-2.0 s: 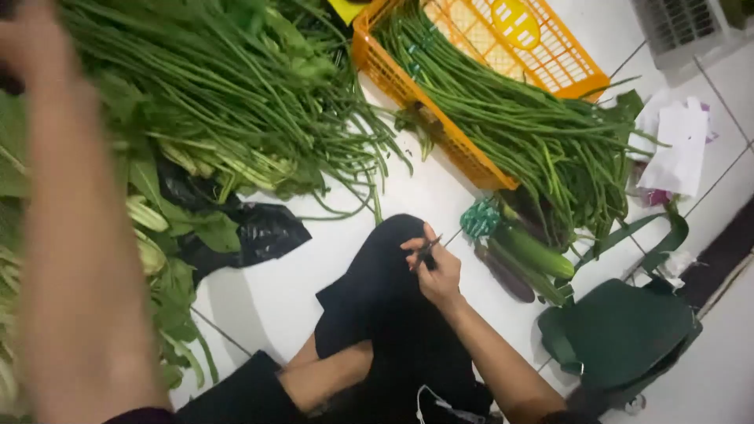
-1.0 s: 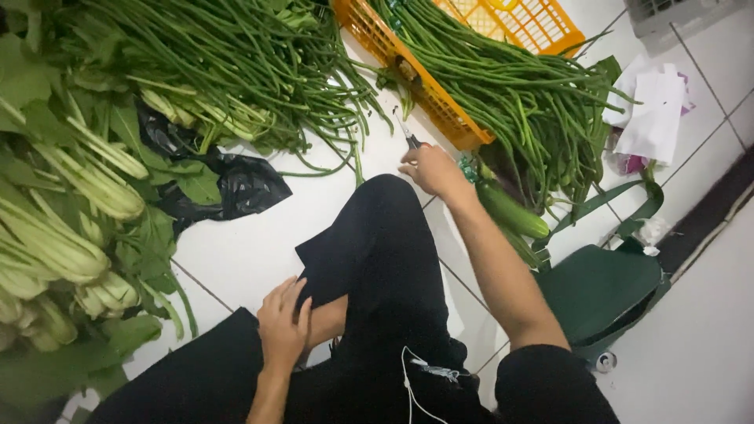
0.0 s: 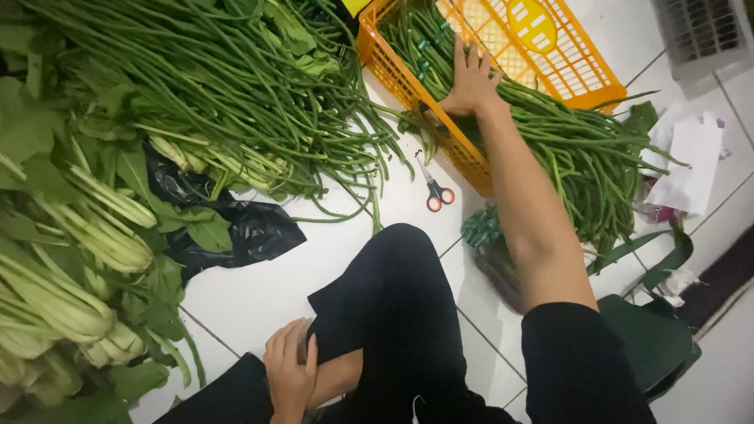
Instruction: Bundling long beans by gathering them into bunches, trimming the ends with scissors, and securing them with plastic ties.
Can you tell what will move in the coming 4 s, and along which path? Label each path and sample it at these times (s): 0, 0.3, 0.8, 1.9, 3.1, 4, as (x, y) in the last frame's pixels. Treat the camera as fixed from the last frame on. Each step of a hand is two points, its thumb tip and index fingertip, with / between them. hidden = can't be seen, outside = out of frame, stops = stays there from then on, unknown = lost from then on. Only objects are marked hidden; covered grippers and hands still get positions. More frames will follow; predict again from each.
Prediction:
left hand: (314, 344)/(305, 323) (308, 331)/(303, 314) (298, 307)/(293, 294) (297, 302)/(293, 292) (415, 181)/(465, 155) (414, 138)/(450, 95)
right hand: (446, 106)/(457, 37) (449, 102)/(455, 33) (437, 96)/(457, 31) (451, 87)/(455, 22) (451, 88)/(471, 29) (476, 78)/(492, 11)

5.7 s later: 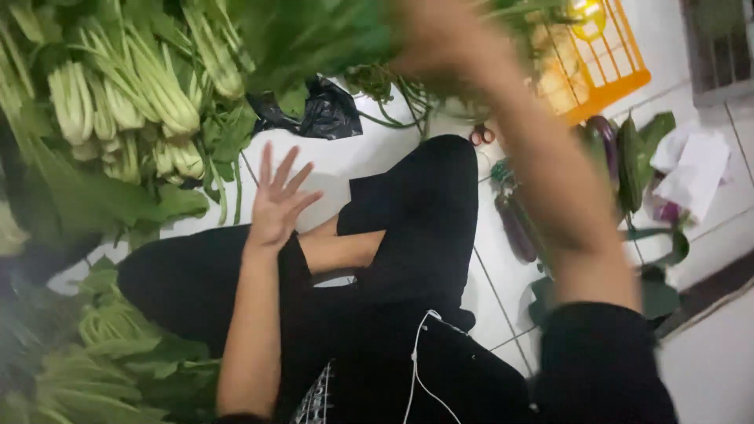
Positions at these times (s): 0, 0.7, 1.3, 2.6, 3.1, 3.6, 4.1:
bunch of tied long beans: (406, 41) (345, 137) (336, 142) (338, 134) (345, 132) (344, 133) (338, 138)
orange plastic basket: (577, 59) (577, 59) (577, 59) (545, 14) (540, 50) (531, 91) (531, 91)
clump of green plastic ties: (501, 174) (501, 174) (501, 174) hidden hidden hidden (481, 172)
loose piece of long bean: hidden (509, 113) (509, 113) (478, 9) (456, 40) (458, 140) (480, 163)
left hand: (307, 198)/(271, 147) (314, 238)/(304, 222) (287, 209)/(264, 163) stops
right hand: (347, 88)/(325, 15) (297, 185)/(283, 133) (465, 147)/(476, 147) (456, 26)/(465, 37) (467, 80)/(473, 56) (477, 152)/(481, 147) (480, 186)/(484, 161)

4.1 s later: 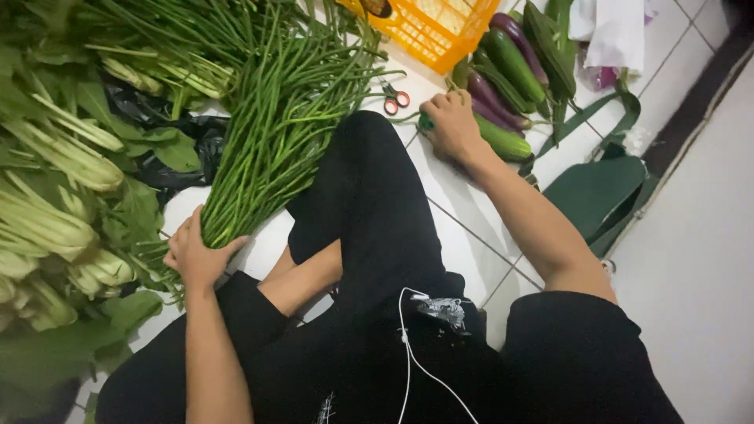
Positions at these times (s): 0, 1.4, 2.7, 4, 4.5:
clump of green plastic ties: (426, 121) (554, 168) (688, 178) hidden (417, 67)
dark green shoulder bag: (595, 203) (595, 203) (626, 199) stops
left hand: (249, 234)/(203, 203) (249, 234)/(204, 208) (244, 250)/(207, 216) (244, 239)/(205, 209) (244, 238)/(208, 209)
right hand: (431, 135)/(424, 109) (547, 160)/(561, 156) (655, 185)/(681, 189) (427, 64)/(431, 105) (410, 78)/(400, 52)

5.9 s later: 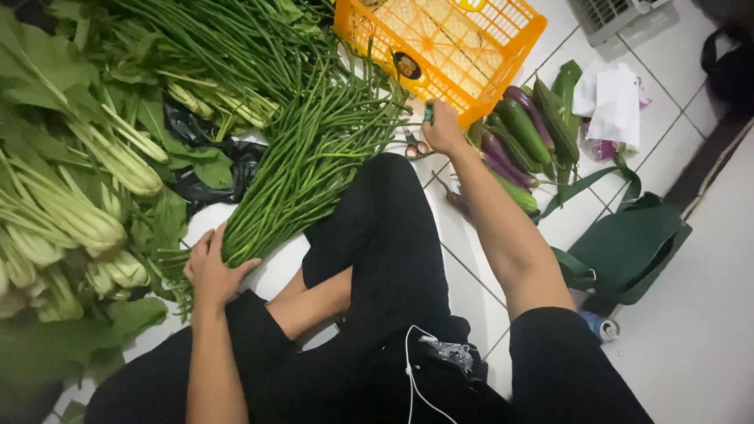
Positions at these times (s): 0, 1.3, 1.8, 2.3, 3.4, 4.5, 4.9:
red-handled scissors: (412, 143) (412, 143) (412, 143) (414, 129) (296, 198) (274, 227) (269, 223)
bunch of tied long beans: (297, 174) (286, 163) (287, 164) (294, 170) (278, 171) (287, 166) (289, 165)
clump of green plastic ties: (429, 114) (440, 131) stops
single green plastic tie: hidden (228, 245) (228, 245) (228, 245) (220, 245) (214, 235) (208, 234)
left hand: (258, 257)/(227, 223) (219, 267)/(199, 242) (203, 253)/(197, 251) (210, 264)/(206, 255) (223, 254)/(212, 253) (205, 231)/(182, 232) (203, 231)/(190, 225)
right hand: (424, 122)/(429, 104) (328, 173)/(328, 162) (324, 161)/(322, 156) (413, 135)/(420, 132) (322, 213)/(318, 192) (288, 234)/(283, 221) (285, 232)/(286, 224)

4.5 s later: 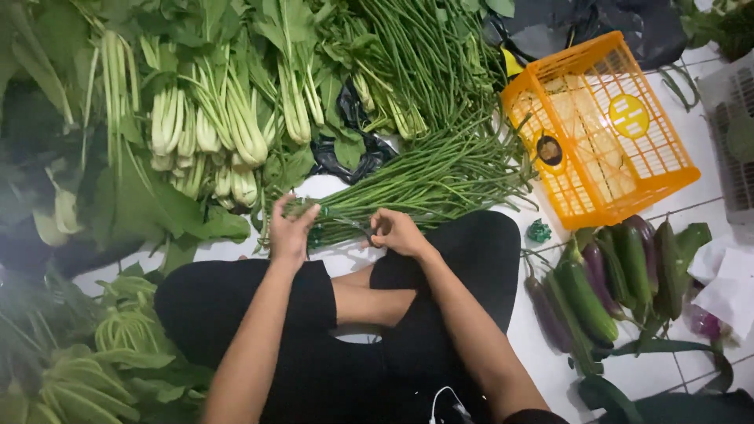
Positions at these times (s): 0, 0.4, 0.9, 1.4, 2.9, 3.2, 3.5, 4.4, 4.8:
red-handled scissors: (365, 231) (366, 225) (361, 219) (348, 224) (354, 189) (354, 179) (367, 162) (552, 224) (550, 224)
bunch of tied long beans: (406, 188) (406, 188) (405, 176) (398, 179) (412, 174) (415, 173) (415, 178) (407, 192) (405, 194)
single green plastic tie: (323, 212) (315, 209) (311, 196) (312, 201) (326, 198) (335, 191) (344, 178) (546, 221) (547, 219)
left hand: (319, 206)/(300, 197) (313, 204)/(306, 195) (308, 196)/(295, 185) (306, 197)/(302, 188) (320, 203)/(319, 199) (323, 205)/(324, 202) (335, 216)/(335, 211) (301, 212)/(281, 195) (312, 218)/(301, 205)
right hand: (370, 243)/(372, 230) (370, 240)/(375, 234) (364, 241)/(368, 222) (357, 242)/(359, 224) (343, 199)/(344, 181) (335, 197)/(344, 182) (350, 176)/(359, 166) (544, 229)/(550, 218) (543, 244)/(550, 226)

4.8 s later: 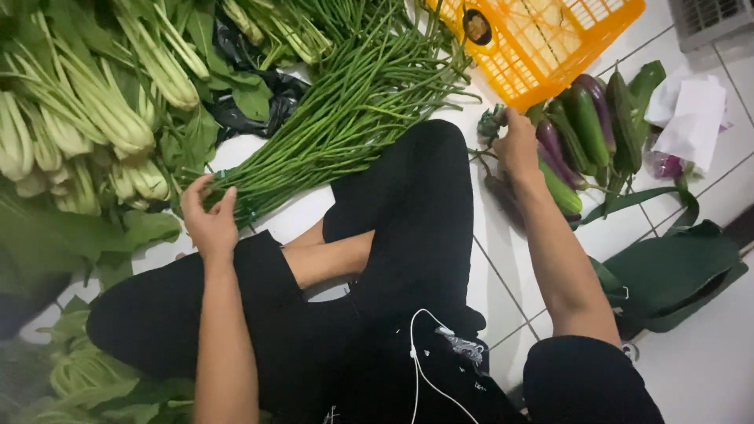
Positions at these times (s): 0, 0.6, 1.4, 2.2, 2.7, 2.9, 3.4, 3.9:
red-handled scissors: (501, 119) (408, 103) (303, 166) (286, 184) (281, 177) (256, 185) (271, 186) (285, 186)
bunch of tied long beans: (330, 130) (314, 129) (320, 130) (312, 125) (310, 111) (309, 127) (309, 127) (323, 121)
single green plastic tie: (495, 114) (470, 118) stops
left hand: (229, 188)/(211, 177) (225, 216)/(209, 194) (224, 187)/(219, 178) (232, 203)/(225, 196) (228, 200)/(223, 190) (305, 211)/(311, 187) (291, 201)/(284, 206) (231, 206)/(224, 191)
right hand: (497, 142)/(501, 121) (392, 130)/(401, 92) (323, 183)/(322, 175) (299, 198)/(298, 183) (300, 194)/(298, 182) (296, 195)/(299, 185) (300, 192)/(300, 171) (301, 199)/(304, 186)

